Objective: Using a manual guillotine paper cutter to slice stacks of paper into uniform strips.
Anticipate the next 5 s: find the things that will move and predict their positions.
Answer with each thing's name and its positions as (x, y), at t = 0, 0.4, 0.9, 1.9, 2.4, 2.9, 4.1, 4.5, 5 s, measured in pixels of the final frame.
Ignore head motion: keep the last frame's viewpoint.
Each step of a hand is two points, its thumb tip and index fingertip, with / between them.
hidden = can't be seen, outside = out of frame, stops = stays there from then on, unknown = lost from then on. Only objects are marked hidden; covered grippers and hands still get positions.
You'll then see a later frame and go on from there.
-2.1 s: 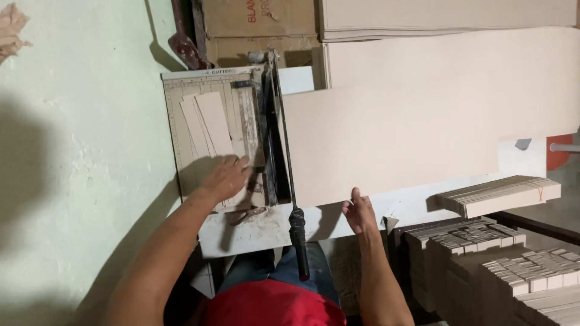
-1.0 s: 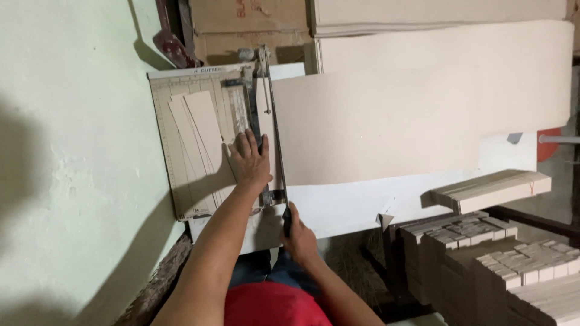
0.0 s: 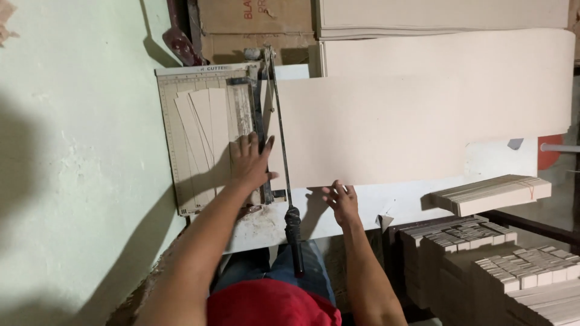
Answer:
large beige paper sheet: (364, 131) (367, 130) (367, 130) (355, 130) (367, 130) (367, 130) (348, 130) (359, 130) (359, 130)
left hand: (276, 173)/(270, 138) (272, 178)/(267, 138) (277, 178)/(278, 143) (275, 179)/(268, 140) (273, 180)/(268, 140) (273, 193)/(267, 197) (271, 175)/(265, 136) (270, 177)/(268, 133) (279, 174)/(276, 172)
right hand: (336, 181)/(334, 182) (280, 223)/(299, 197) (279, 235)/(299, 205) (326, 181)/(325, 188) (287, 227)/(296, 201) (334, 186)/(343, 188) (317, 186)/(316, 193) (282, 231)/(292, 203) (287, 235)/(296, 204)

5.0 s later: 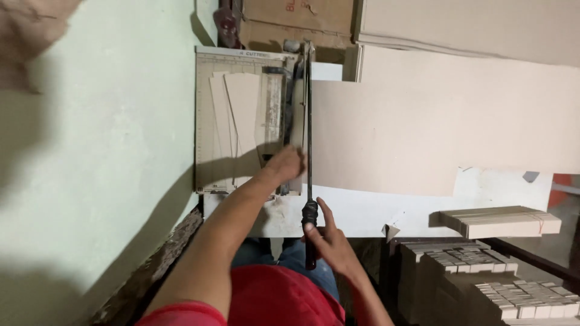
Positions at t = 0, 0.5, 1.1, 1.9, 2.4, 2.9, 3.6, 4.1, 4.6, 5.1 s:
large beige paper sheet: (384, 138) (384, 138) (384, 138) (403, 137) (516, 117) (427, 135) (419, 148) (419, 148) (395, 159) (374, 136)
pile of beige paper strips: (235, 129) (236, 126) (239, 118) (232, 117) stops
beige paper strip: (297, 122) (249, 124) hidden hidden hidden hidden hidden hidden hidden hidden
left hand: (300, 167)/(297, 165) (256, 158)/(255, 147) (246, 123)/(232, 105) (242, 140)/(219, 128) (252, 168)/(223, 147) (248, 173)/(220, 156) (233, 176)/(214, 160) (241, 176)/(219, 158) (238, 181)/(225, 162) (251, 180)/(242, 155)
right hand: (309, 225)/(318, 198) (351, 205)/(354, 205) (382, 188)/(381, 191) (433, 177)/(431, 186) outside (499, 103)/(518, 78) (344, 252)/(348, 243) (367, 205)/(375, 206) (354, 200)/(360, 200) (330, 181)/(333, 182)

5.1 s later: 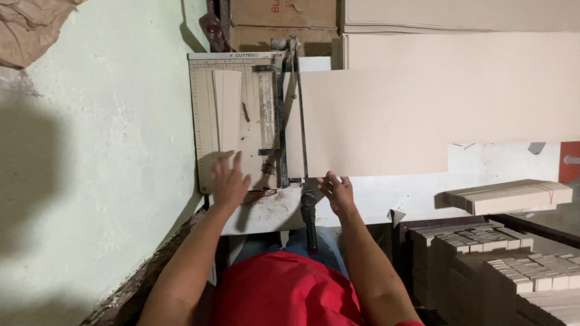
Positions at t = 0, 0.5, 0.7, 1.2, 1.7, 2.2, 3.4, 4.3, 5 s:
beige paper strip: hidden hidden hidden hidden (291, 121) (249, 136) hidden hidden hidden
left hand: (250, 174)/(239, 151) (295, 162)/(291, 126) (290, 163)/(286, 127) (287, 162)/(286, 129) (291, 147)/(297, 146) (270, 193)/(268, 194) (242, 148)/(226, 127) (285, 147)/(282, 119) (284, 161)/(285, 128)
right hand: (328, 170)/(331, 172) (327, 167)/(329, 169) (324, 165)/(323, 171) (293, 215)/(309, 186) (304, 201)/(316, 183) (292, 167)/(296, 160) (354, 181)/(353, 183) (343, 172)/(341, 172) (282, 213)/(305, 184)

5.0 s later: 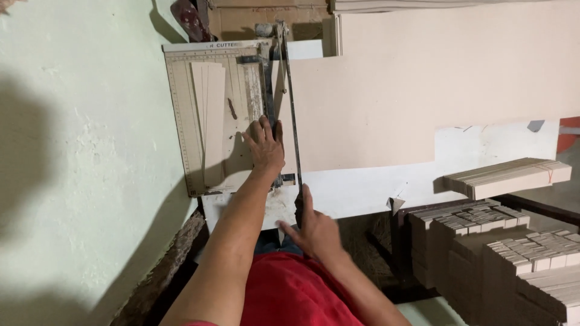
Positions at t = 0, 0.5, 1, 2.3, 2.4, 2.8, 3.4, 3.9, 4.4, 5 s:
large beige paper sheet: (357, 112) (357, 112) (357, 112) (347, 121) (350, 114) (349, 113) (357, 114) (357, 114) (357, 114) (345, 135)
beige paper strip: hidden hidden hidden hidden hidden hidden (284, 115) (277, 113) (237, 121) hidden
left hand: (279, 161)/(277, 126) (281, 162)/(278, 124) (279, 146)/(285, 143) (256, 138)/(245, 109) (274, 142)/(265, 114) (284, 158)/(279, 120) (279, 159)/(277, 120) (278, 159)/(279, 121) (253, 179)/(251, 186) (221, 146)/(198, 121)
right hand: (281, 222)/(303, 188) (293, 212)/(302, 186) (305, 211)/(313, 189) (336, 169)/(335, 171) (336, 165)/(336, 167) (332, 162)/(329, 169) (292, 213)/(303, 186) (286, 216)/(304, 187) (329, 181)/(331, 181) (338, 184)/(339, 190)

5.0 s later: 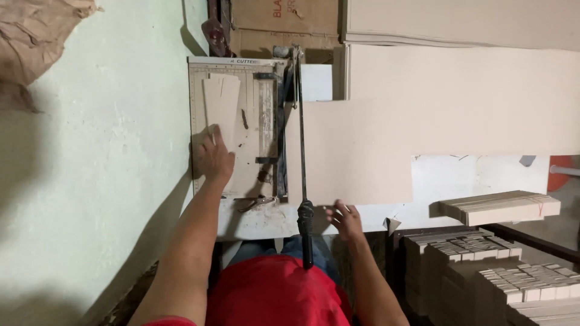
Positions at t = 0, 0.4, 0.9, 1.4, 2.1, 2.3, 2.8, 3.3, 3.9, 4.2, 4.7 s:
large beige paper sheet: (349, 152) (350, 136) (353, 134) (353, 134) (353, 134) (357, 136) (343, 144) (343, 134) stops
beige paper strip: hidden hidden hidden (289, 128) (227, 118) hidden hidden hidden hidden hidden hidden
beige paper strip: hidden hidden hidden hidden hidden hidden hidden hidden (290, 129) (291, 126) (246, 131)
left hand: (233, 153)/(215, 128) (267, 154)/(263, 126) (286, 174)/(285, 139) (285, 176)/(290, 140) (237, 174)/(238, 171) (244, 156)/(233, 128) (254, 147)/(243, 117) (290, 175)/(287, 139) (284, 174)/(285, 139) (287, 171)/(290, 140) (258, 183)/(254, 190)
right hand: (340, 199)/(340, 205) (333, 184)/(330, 186) (302, 204)/(311, 195) (292, 225)/(308, 201) (342, 187)/(345, 191) (353, 180)/(350, 189) (332, 190)/(335, 195) (332, 181)/(329, 183) (290, 221)/(303, 199) (289, 221)/(307, 199) (328, 201)/(329, 202)

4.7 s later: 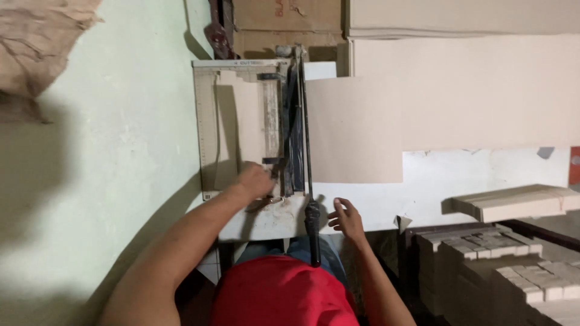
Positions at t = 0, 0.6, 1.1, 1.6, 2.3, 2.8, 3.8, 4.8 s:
large beige paper sheet: (354, 130) (348, 145) (340, 129) (346, 130) (346, 130) (346, 130) (346, 130) (349, 138)
cutter blade arm with black handle: (309, 160) (309, 160) (309, 160) (303, 147) (308, 159) stops
pile of beige paper strips: (227, 129) (231, 125) (228, 124) (228, 124) (228, 124) (227, 126) (240, 134) (229, 125)
beige paper strip: hidden hidden hidden (294, 126) (278, 128) (227, 122) hidden hidden
left hand: (265, 182)/(261, 188) (239, 150)/(227, 126) (297, 170)/(295, 134) (289, 170)/(292, 136) (280, 183)/(282, 179) (247, 169)/(250, 157) (358, 181)/(367, 177) (240, 166)/(215, 151)
right hand: (335, 197)/(336, 198) (348, 192)/(349, 200) (334, 178)/(332, 183) (301, 217)/(310, 194) (332, 203)/(333, 201) (339, 206)/(341, 205) (337, 189)/(343, 179) (364, 182)/(365, 191)

